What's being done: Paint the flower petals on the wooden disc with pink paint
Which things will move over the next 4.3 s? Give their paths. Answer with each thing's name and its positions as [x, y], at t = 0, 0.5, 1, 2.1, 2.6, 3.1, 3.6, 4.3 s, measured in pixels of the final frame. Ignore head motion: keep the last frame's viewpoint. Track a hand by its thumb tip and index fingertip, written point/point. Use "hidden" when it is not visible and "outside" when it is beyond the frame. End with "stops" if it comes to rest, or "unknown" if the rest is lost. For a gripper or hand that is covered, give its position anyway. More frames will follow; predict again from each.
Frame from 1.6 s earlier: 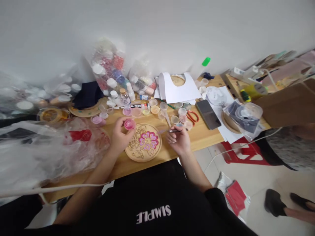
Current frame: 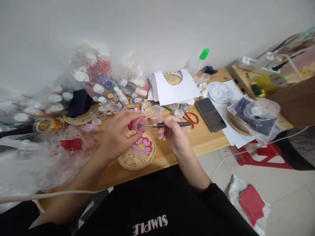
small cup of dark pink paint: [139, 125] [129, 131] [127, 133] stops
palette knife with dark handle: [166, 125] [164, 138] [171, 155] [168, 159] stops
left hand: [143, 127]/[146, 118] [133, 133]/[133, 128] [130, 136]/[129, 129] [133, 136]/[130, 129] stops
right hand: [163, 119]/[165, 128] [162, 134]/[164, 138] [165, 150]/[166, 155] [161, 156]/[161, 159] stops

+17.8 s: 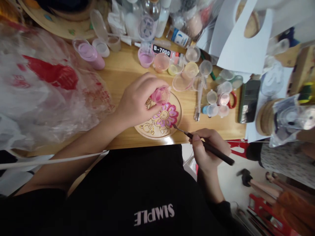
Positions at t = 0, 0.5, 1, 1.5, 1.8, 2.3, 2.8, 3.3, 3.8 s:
small cup of dark pink paint: [160, 95] [160, 96] [159, 95] [159, 95] [154, 90] [139, 80] [133, 76] [134, 73] [136, 74]
palette knife with dark handle: [203, 144] [203, 146] [203, 146] [202, 146] [208, 138] [199, 132] [202, 133] [193, 92] [178, 76]
left hand: [159, 101]/[168, 89] [158, 101]/[166, 90] [158, 100]/[167, 89] [158, 100]/[167, 88] [154, 95]/[163, 81] [146, 84]/[143, 73] [137, 79]/[134, 71] [137, 80]/[136, 64] [138, 81]/[138, 67]
right hand: [193, 135]/[191, 139] [193, 136]/[191, 141] [194, 137]/[191, 142] [195, 137]/[192, 143] [204, 132]/[202, 137] [200, 127]/[196, 134] [204, 126]/[198, 131] [195, 85]/[191, 92] [180, 65]/[179, 75]

